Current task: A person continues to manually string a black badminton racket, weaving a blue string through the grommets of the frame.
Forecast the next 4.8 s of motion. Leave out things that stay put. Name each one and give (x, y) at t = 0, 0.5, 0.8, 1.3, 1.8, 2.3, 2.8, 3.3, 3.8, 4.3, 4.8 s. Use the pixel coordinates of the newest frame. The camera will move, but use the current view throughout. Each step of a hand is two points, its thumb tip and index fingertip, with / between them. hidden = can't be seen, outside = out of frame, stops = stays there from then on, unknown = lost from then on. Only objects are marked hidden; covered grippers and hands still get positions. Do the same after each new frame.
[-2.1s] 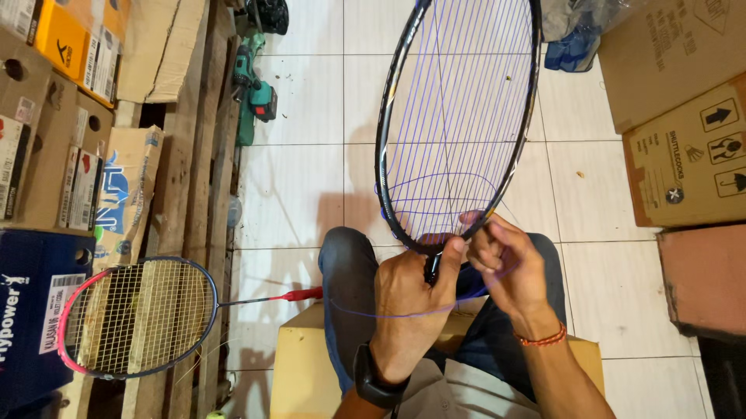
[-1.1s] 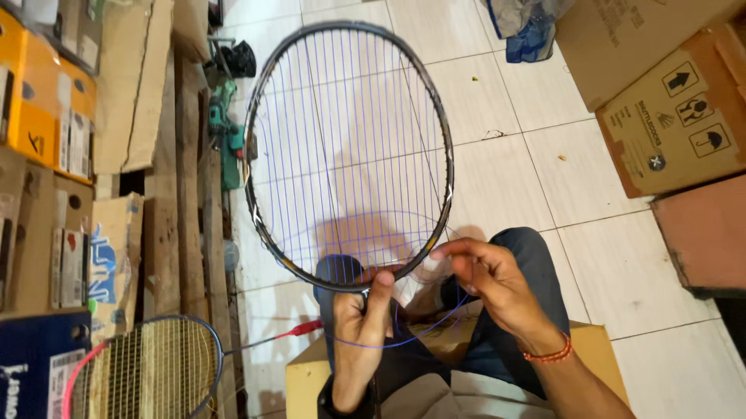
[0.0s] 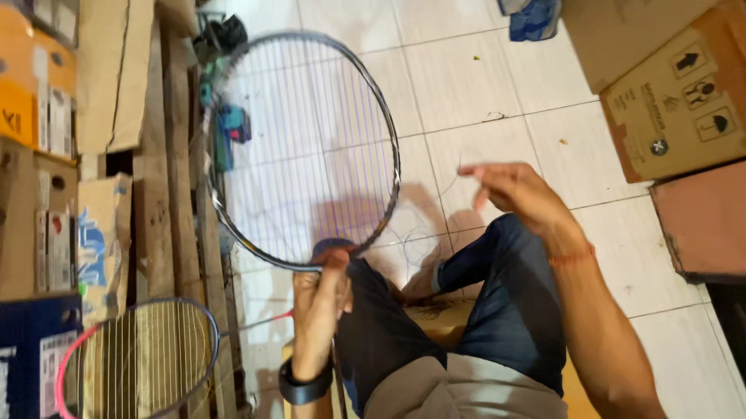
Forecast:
black badminton racket: (303, 154) (397, 83) (407, 29) (347, 26) (346, 34) (362, 42) (345, 47) (342, 42) (343, 58) (334, 71) (361, 132)
blue racket string: (437, 209) (455, 225) (472, 202) (439, 166) (456, 225) (455, 222) (444, 221) (448, 222) (446, 218) (435, 208) (464, 265)
left hand: (343, 255)/(356, 271) (417, 234)/(420, 259) (434, 217)/(434, 238) (413, 201)/(425, 182) (414, 236)/(439, 209) (419, 236)/(441, 209) (410, 237)/(432, 211) (412, 236)/(436, 211) (409, 240)/(430, 224) (403, 226)/(419, 210) (403, 224)/(408, 203)
right hand: (474, 172)/(457, 171) (466, 220)/(449, 234) (478, 194)/(515, 224) (524, 197)/(503, 157) (468, 238)/(465, 234) (466, 231)/(468, 233) (452, 231)/(456, 230) (457, 229)/(459, 233) (455, 223)/(450, 236) (440, 215)/(444, 210) (497, 295)/(488, 289)

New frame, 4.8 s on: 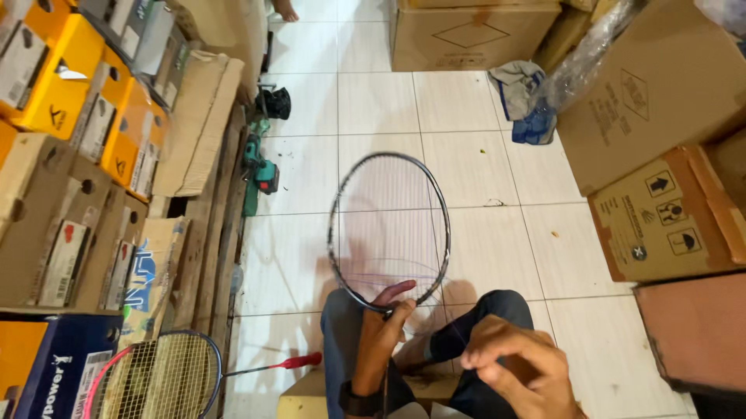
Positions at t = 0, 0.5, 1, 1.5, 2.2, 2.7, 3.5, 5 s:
black badminton racket: (389, 233) (406, 264) stops
blue racket string: (457, 343) (418, 319) (430, 323) (437, 313) (428, 310) (434, 309) (428, 312) (436, 325)
left hand: (410, 302)/(415, 285) (402, 318)/(402, 283) (422, 314)/(432, 312) (433, 322)/(436, 320) (418, 317)/(423, 323) (428, 321)/(431, 319) (420, 315)/(424, 323) (431, 324)/(434, 318)
right hand: (477, 367)/(472, 363) (426, 325)/(417, 317) (436, 333)/(429, 334) (443, 321)/(436, 309) (432, 314)/(427, 304) (436, 314)/(430, 305) (431, 319)/(429, 310) (440, 327)/(434, 326)

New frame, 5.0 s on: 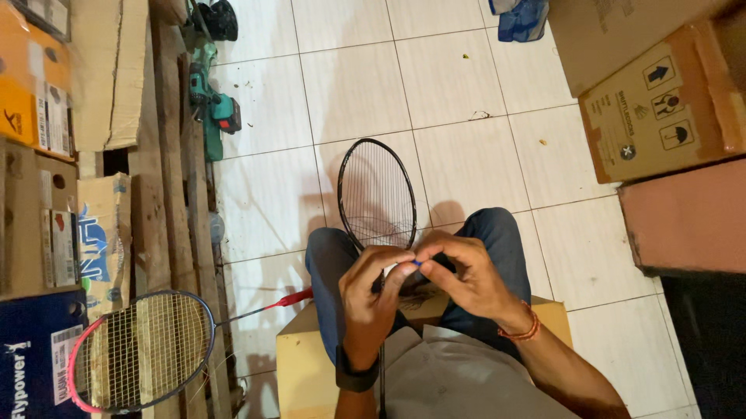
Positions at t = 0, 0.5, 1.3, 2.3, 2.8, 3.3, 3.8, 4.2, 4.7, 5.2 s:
blue racket string: (416, 263) (421, 271) (415, 264) (406, 249) (407, 243) (398, 244) (397, 248) (404, 255) (402, 249) (398, 255)
left hand: (410, 264)/(414, 256) (410, 272)/(414, 272) (406, 267)/(408, 271) (396, 250)/(400, 253) (397, 248)/(397, 250) (384, 248)/(386, 252) (386, 250)/(393, 256) (391, 255)/(394, 258) (387, 253)/(393, 254) (382, 255)/(389, 260)
right hand: (421, 265)/(415, 263) (426, 271)/(422, 269) (420, 266)/(420, 261) (422, 234)/(402, 233) (409, 232)/(399, 234) (403, 235)/(404, 230) (403, 251)/(406, 248) (413, 249)/(403, 243) (407, 237)/(402, 240) (402, 260)/(403, 255)

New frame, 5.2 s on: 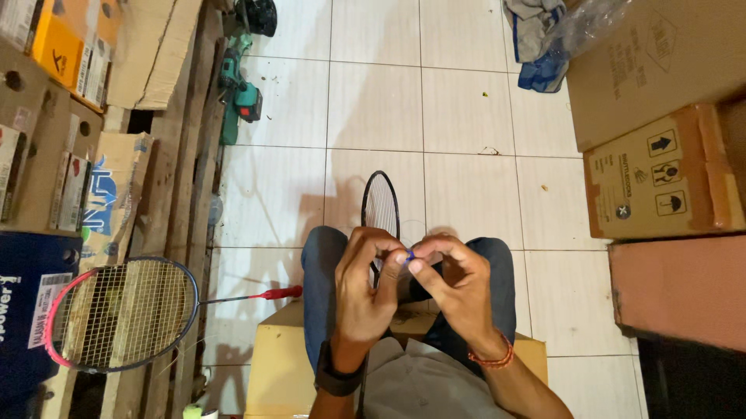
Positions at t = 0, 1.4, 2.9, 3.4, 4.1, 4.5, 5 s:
blue racket string: (410, 255) (420, 248) (419, 261) (415, 261) (410, 254) (414, 265) (418, 275)
left hand: (399, 249)/(402, 257) (410, 249)/(408, 250) (411, 267)/(408, 267) (409, 266)/(416, 259) (408, 259)/(412, 253) (411, 269)/(418, 262) (412, 278)/(419, 267)
right hand: (412, 261)/(414, 257) (430, 247)/(425, 245) (421, 268)/(424, 256) (418, 261)/(415, 257) (411, 257)/(410, 251) (416, 267)/(416, 261) (422, 273)/(420, 267)

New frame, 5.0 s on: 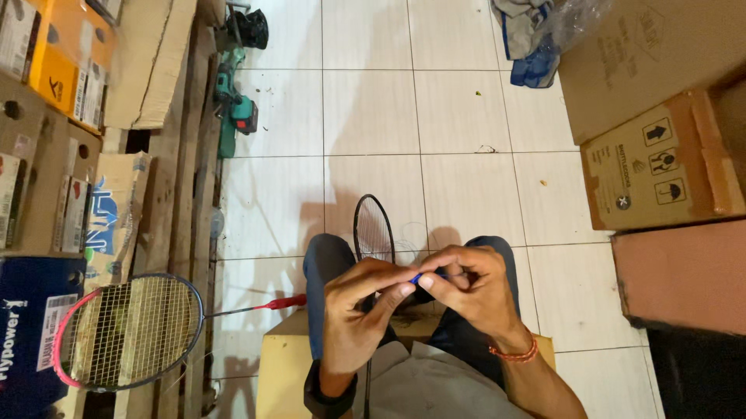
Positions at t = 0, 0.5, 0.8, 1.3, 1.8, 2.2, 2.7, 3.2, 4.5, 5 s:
left hand: (410, 282)/(416, 270) (413, 291)/(421, 276) (412, 285)/(416, 266) (412, 281)/(418, 275) (406, 278)/(412, 271) (402, 275)/(415, 259) (395, 276)/(410, 261) (395, 278)/(413, 263) (406, 282)/(409, 279) (407, 284)/(425, 270)

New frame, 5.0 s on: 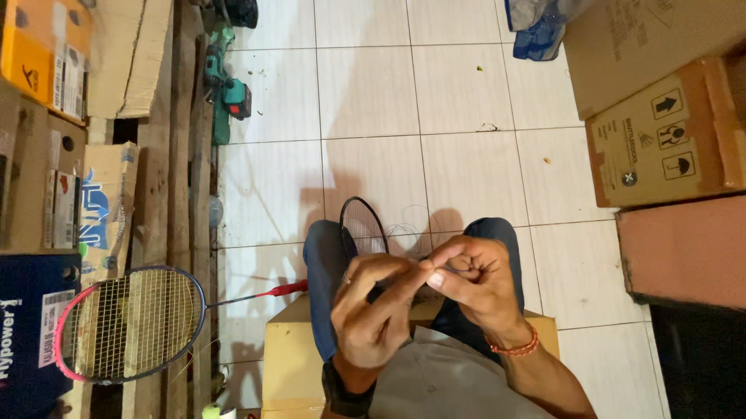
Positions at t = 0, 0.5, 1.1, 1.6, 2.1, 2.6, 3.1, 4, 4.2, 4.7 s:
blue racket string: (429, 271) (430, 268) (435, 271) (424, 275) (439, 273) (446, 280) (448, 271) (428, 271) (428, 253) (432, 250)
left hand: (408, 276)/(427, 262) (414, 272)/(424, 264) (424, 275)/(426, 269) (418, 276)/(415, 277) (418, 278)/(432, 273) (433, 284)/(437, 281) (427, 274)/(440, 269) (418, 276)/(421, 268) (417, 256)/(423, 251) (425, 252)/(434, 248)
right hand: (431, 273)/(428, 265) (436, 266)/(426, 261) (440, 272)/(446, 269) (428, 274)/(429, 271) (444, 273)/(442, 266) (451, 283)/(449, 276) (450, 270)/(443, 270) (433, 272)/(438, 270) (432, 254)/(433, 254) (441, 248)/(435, 245)

